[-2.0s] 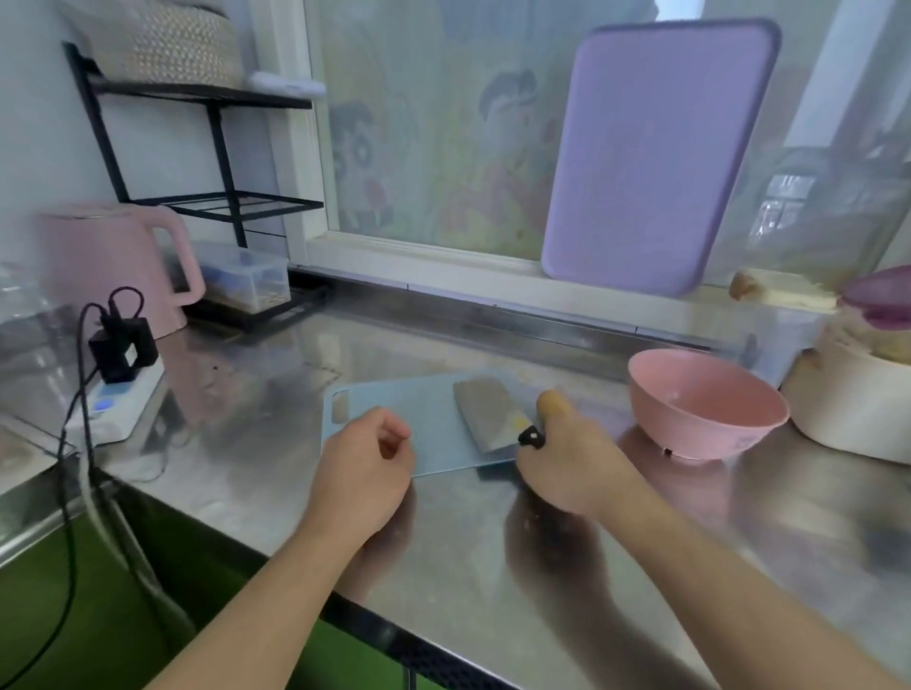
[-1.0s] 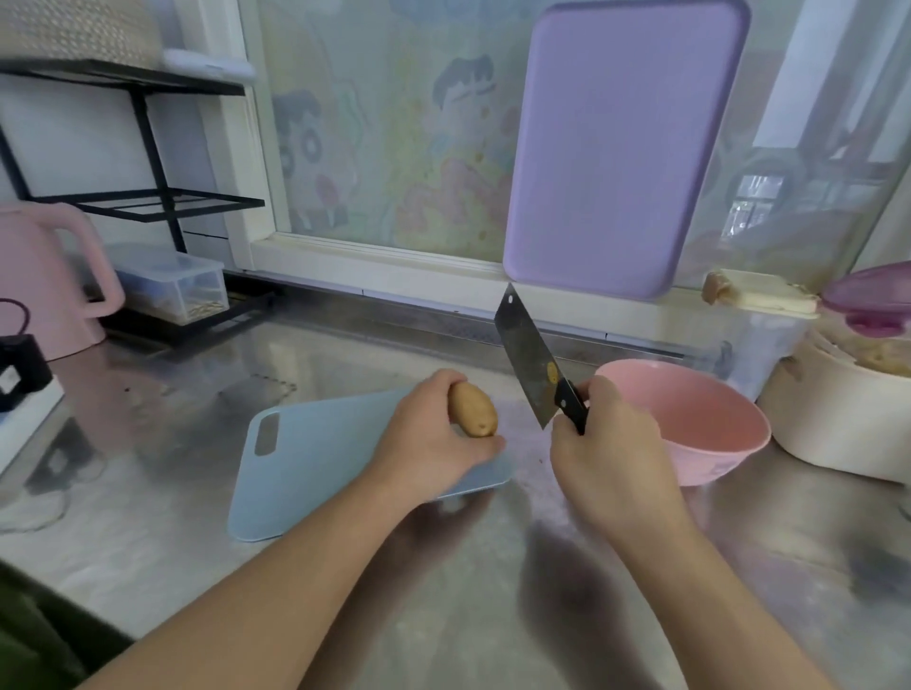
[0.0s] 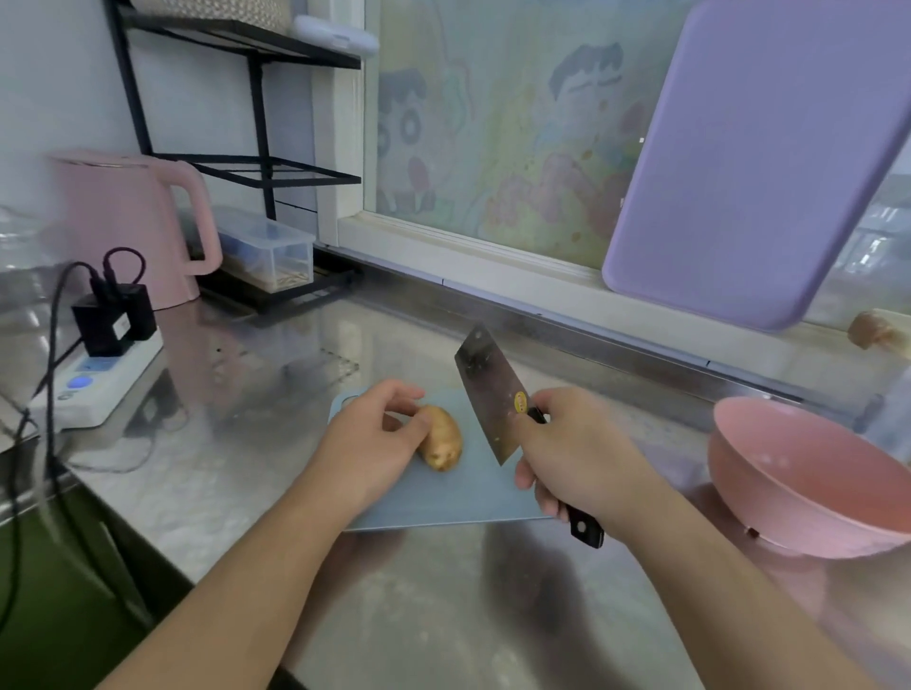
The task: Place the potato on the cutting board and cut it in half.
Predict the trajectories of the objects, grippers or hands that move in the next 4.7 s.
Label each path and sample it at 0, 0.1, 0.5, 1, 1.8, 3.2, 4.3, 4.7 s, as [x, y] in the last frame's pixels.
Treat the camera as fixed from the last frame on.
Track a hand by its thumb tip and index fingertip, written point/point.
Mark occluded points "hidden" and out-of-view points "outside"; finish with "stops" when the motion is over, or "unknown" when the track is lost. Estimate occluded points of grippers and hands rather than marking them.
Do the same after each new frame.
cleaver with black handle: [497, 398] [495, 390] [470, 399] [467, 402] [455, 401] [433, 384] [536, 401] [554, 397]
left hand: [424, 412]/[426, 400] [426, 410]/[428, 405] [430, 412]/[420, 413] [431, 411]/[420, 417] [430, 411]/[419, 418] [429, 412]/[423, 411] [401, 445]/[439, 408] [453, 442]/[458, 426]
right hand: [528, 416]/[523, 442] [526, 413]/[528, 438] [506, 422]/[510, 453] [502, 425]/[507, 461] [470, 437]/[487, 459] [438, 441]/[429, 427] [561, 447]/[552, 461] [581, 432]/[588, 465]

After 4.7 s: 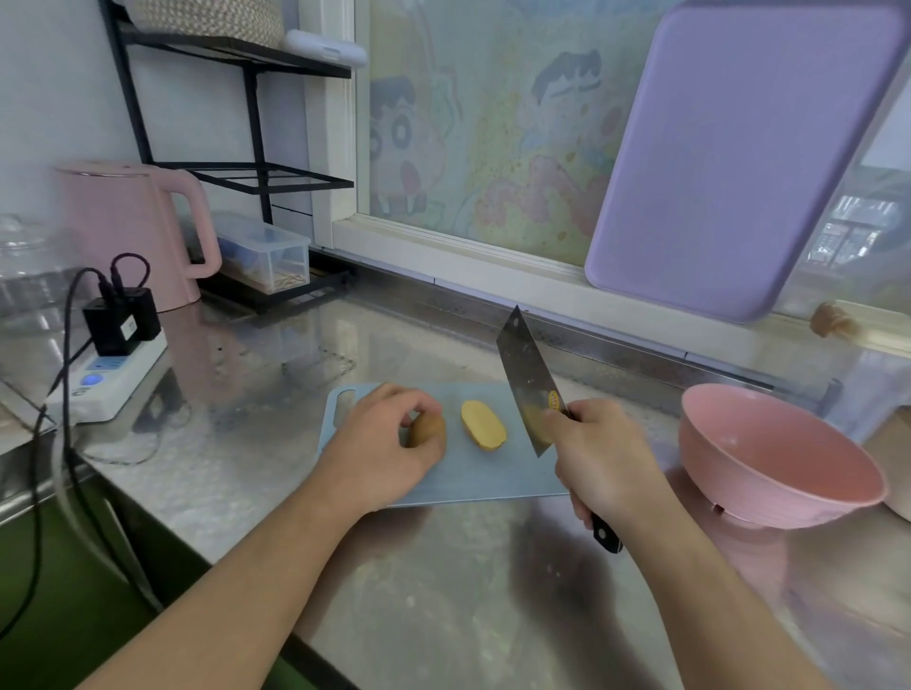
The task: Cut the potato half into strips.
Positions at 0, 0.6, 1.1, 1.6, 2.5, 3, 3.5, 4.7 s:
cleaver with black handle: [531, 386] [530, 393] [552, 399] [547, 403] [529, 385] [534, 414] [533, 404] [532, 413]
potato half: [483, 424] [483, 424] [486, 385] [490, 450] [502, 438] [507, 455] [495, 439] [498, 442]
left hand: [440, 429]/[445, 414] [476, 446]/[459, 391] [503, 388]/[476, 414] [469, 420]/[482, 388] [489, 440]/[500, 405] [497, 450]/[502, 428] [490, 441]/[493, 415] [495, 442]/[496, 430]
right hand: [556, 417]/[562, 447] [555, 430]/[557, 451] [572, 433]/[572, 449] [569, 432]/[566, 449] [548, 421]/[550, 427] [569, 452]/[557, 470] [564, 417]/[558, 449] [566, 420]/[561, 447]

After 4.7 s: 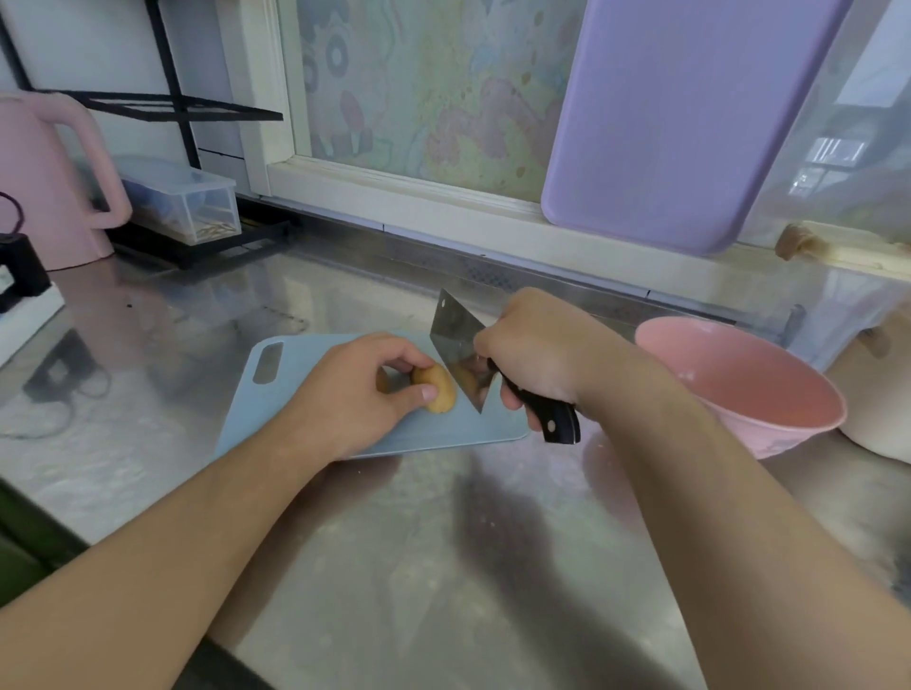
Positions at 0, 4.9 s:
cleaver with black handle: [464, 351] [430, 350]
right hand: [502, 357]/[497, 387] [451, 362]/[457, 391]

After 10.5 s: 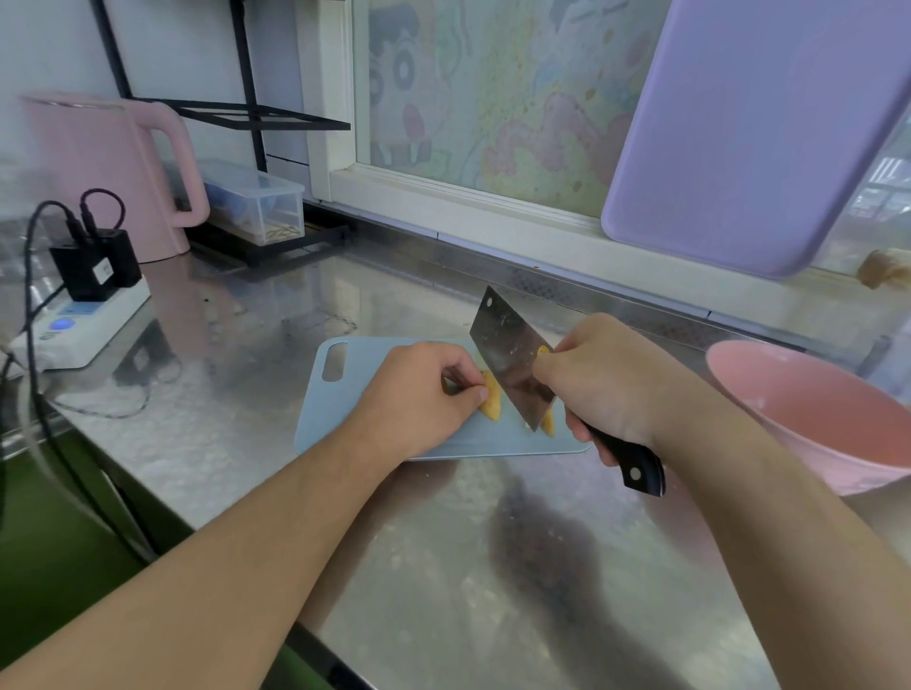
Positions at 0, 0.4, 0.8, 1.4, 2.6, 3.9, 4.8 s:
cleaver with black handle: [514, 359] [512, 361] [509, 361] [504, 361] [484, 361] [531, 350] [507, 357]
left hand: [480, 387]/[480, 388] [481, 390]/[481, 390] [478, 389]/[481, 390] [478, 389]/[481, 391] [475, 386]/[479, 389] [501, 408]/[488, 367] [494, 314]/[491, 335]
right hand: [561, 376]/[567, 412] [555, 380]/[561, 407] [555, 382]/[561, 410] [538, 371]/[549, 400] [513, 367]/[514, 387] [577, 372]/[573, 405] [524, 394]/[542, 392]

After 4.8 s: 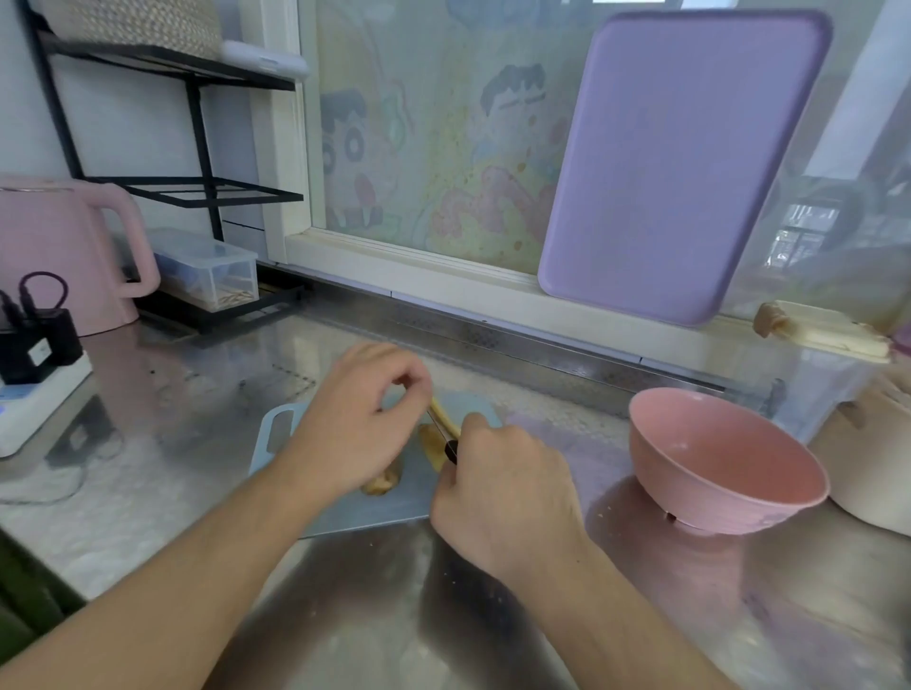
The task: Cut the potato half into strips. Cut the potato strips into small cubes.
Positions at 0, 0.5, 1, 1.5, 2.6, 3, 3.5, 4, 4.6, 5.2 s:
cleaver with black handle: [438, 423] [464, 442] [512, 383] [515, 384] [522, 385] [526, 383] [523, 382] [515, 384] [516, 383] [526, 379]
small potato: [382, 478] [382, 478] [382, 478] [382, 478] [382, 478] [382, 478] [382, 478] [378, 456] [360, 445] [345, 436]
potato wedge with skin: hidden hidden [437, 455] [429, 438] [431, 441] [452, 406] [440, 422] [409, 443] [409, 436] hidden
left hand: [427, 381]/[426, 401] [508, 364]/[455, 412] [434, 421]/[442, 398] [466, 445]/[444, 406] [445, 458]/[435, 408] [468, 421]/[451, 377] [463, 441]/[440, 401] [413, 476]/[397, 412] [422, 446]/[412, 410] [481, 474]/[483, 419]
right hand: [457, 456]/[472, 454] [468, 445]/[472, 439] [530, 419]/[532, 436] [534, 416]/[541, 436] [542, 417]/[546, 435] [544, 420]/[556, 441] [541, 416]/[544, 434] [534, 415]/[540, 436] [534, 418]/[542, 439] [544, 414]/[558, 436]

